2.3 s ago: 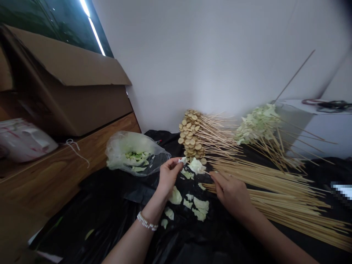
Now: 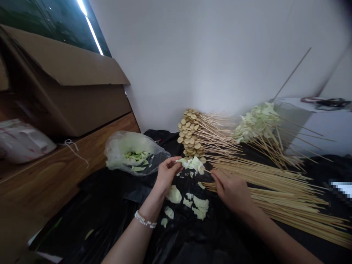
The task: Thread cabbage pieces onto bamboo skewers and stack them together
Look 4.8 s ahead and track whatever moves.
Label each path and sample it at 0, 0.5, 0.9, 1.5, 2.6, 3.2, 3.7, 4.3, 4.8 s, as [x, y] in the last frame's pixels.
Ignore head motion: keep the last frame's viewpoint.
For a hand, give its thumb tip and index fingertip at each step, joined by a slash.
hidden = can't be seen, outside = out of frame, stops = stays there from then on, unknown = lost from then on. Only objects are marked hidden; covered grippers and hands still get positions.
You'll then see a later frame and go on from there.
bamboo skewer with cabbage pieces: [207, 171] [206, 173] [206, 172] [206, 172] [206, 171] [206, 171] [211, 166] stops
small cabbage piece: [183, 161] [182, 160] [179, 159] [182, 160] [181, 159] [186, 160] [189, 155] stops
left hand: [183, 163]/[181, 159] [182, 160]/[179, 161] [180, 160]/[177, 163] [184, 161]/[181, 163] [183, 160]/[178, 159] [185, 161]/[184, 159] [190, 164]/[187, 156] [203, 209]/[206, 200] [203, 209]/[208, 200]
right hand: [214, 176]/[210, 175] [214, 177]/[208, 174] [214, 177]/[208, 173] [214, 177]/[209, 174] [213, 177]/[208, 173] [214, 177]/[208, 174] [219, 172]/[214, 168] stops

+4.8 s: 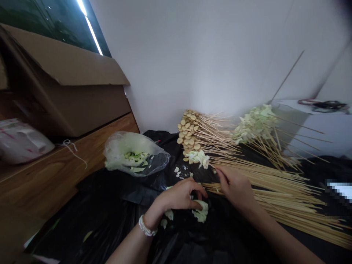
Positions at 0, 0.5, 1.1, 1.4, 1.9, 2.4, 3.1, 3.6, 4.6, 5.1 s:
bamboo skewer with cabbage pieces: [212, 166] [211, 167] [205, 172] [205, 172] [206, 172] [206, 174] [207, 174] [206, 174] [213, 165] [241, 136]
ragged pale cabbage piece: [201, 210] [183, 163] [183, 158] [182, 157] [184, 159] [186, 162] [188, 161] [187, 161] [183, 162] [183, 161]
left hand: [203, 209]/[208, 200] [186, 164]/[180, 162] [184, 163]/[182, 157] [183, 163]/[180, 158] [184, 164]/[183, 159] [187, 166]/[186, 161] [188, 167]/[187, 161] [188, 166]/[187, 161] [184, 163]/[183, 160] [184, 162]/[182, 160]
right hand: [220, 171]/[214, 168] [218, 172]/[213, 169] [213, 177]/[208, 175] [213, 177]/[209, 174] [214, 177]/[209, 175] [213, 178]/[208, 180] [214, 179]/[210, 183] [213, 178]/[209, 182] [219, 170]/[214, 169] [247, 142]/[242, 140]

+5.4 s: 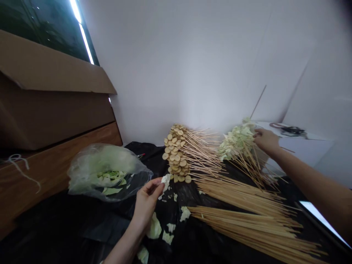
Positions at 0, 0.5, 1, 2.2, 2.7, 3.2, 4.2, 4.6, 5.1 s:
bamboo skewer with cabbage pieces: [253, 133] [242, 136] hidden hidden hidden hidden hidden hidden hidden
ragged pale cabbage piece: [166, 182] [169, 183] [176, 188] [180, 193] [181, 195] [182, 194] [186, 193] [186, 192] [183, 196]
left hand: [166, 184]/[164, 180] [169, 186]/[166, 183] [176, 196]/[173, 192] [181, 196]/[179, 192] [182, 199]/[181, 198] [180, 201]/[183, 197] [181, 199]/[184, 197] [179, 197]/[182, 196] [181, 199]/[179, 192]
right hand: [253, 132]/[251, 132] [243, 139]/[239, 139] [177, 201]/[176, 191] [186, 200]/[182, 193] [186, 200]/[183, 194] [187, 201]/[182, 192] [187, 197]/[184, 192] [189, 197]/[186, 184] [185, 198]/[182, 198]

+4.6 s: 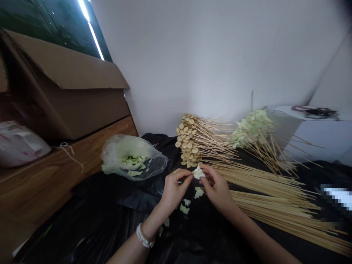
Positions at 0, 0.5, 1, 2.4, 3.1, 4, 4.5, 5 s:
bamboo skewer: hidden hidden hidden [218, 178] [216, 175] [213, 185] [214, 189] [226, 201]
ragged pale cabbage piece: [199, 172] [196, 175] [194, 177] [189, 173] [189, 168] [191, 169] [192, 171] [198, 176]
left hand: [193, 176]/[195, 176] [194, 177]/[192, 172] [193, 174]/[192, 174] [187, 170]/[185, 171] [187, 170]/[186, 169] [191, 174]/[190, 172] [191, 175]/[189, 173] [196, 180]/[196, 178]
right hand: [202, 177]/[198, 167] [198, 178]/[195, 178] [197, 178]/[197, 191] [223, 187]/[220, 191] [208, 173]/[205, 172] [209, 184]/[199, 174] [206, 184]/[200, 182] [206, 187]/[200, 184]

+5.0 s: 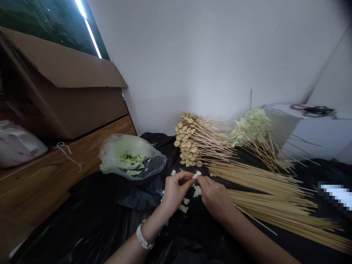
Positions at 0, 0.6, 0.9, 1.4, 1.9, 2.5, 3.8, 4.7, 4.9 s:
bamboo skewer: [224, 199] [216, 184] [217, 185] [218, 184] [219, 197] stops
ragged pale cabbage piece: [196, 175] [191, 167] [190, 169] [200, 160] [196, 167] [198, 159] [201, 160] [197, 165] [196, 165]
broad pale green cabbage piece: [172, 202] [172, 202] [169, 200] [180, 174] [196, 182] [195, 177] [184, 177] [195, 175] [195, 177]
left hand: [195, 179]/[195, 176] [184, 182]/[184, 183] [173, 203]/[176, 195] [180, 173]/[179, 170] [197, 182]/[199, 178] [198, 184]/[195, 170] [179, 179]/[186, 170] [197, 180]/[193, 171] [198, 180]/[193, 171]
right hand: [205, 186]/[198, 183] [205, 176]/[202, 177] [204, 177]/[201, 178] [204, 173]/[202, 174] [198, 176]/[195, 176] [199, 175]/[200, 171] [205, 169]/[205, 170] [197, 179]/[197, 177] [196, 180]/[198, 178]

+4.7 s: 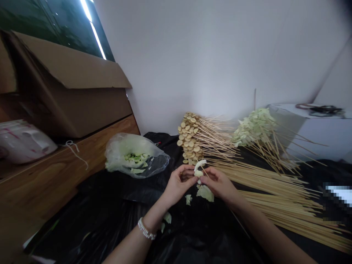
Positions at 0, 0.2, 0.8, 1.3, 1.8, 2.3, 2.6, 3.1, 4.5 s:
broad pale green cabbage piece: [199, 174] [198, 176] [199, 176] [199, 177] [195, 177] [199, 180] [189, 177] [198, 179] [199, 180]
left hand: [200, 180]/[196, 171] [201, 179]/[196, 170] [201, 183]/[199, 174] [200, 182]/[202, 175] [192, 182]/[196, 175] [196, 184]/[200, 179] [186, 177]/[187, 173] [198, 178]/[197, 175] [202, 183]/[199, 179]
right hand: [200, 178]/[200, 176] [199, 179]/[201, 177] [199, 180]/[202, 176] [200, 180]/[201, 178] [197, 183]/[200, 179] [199, 184]/[202, 178] [202, 186]/[203, 178] [198, 184]/[200, 175] [200, 181]/[202, 180]

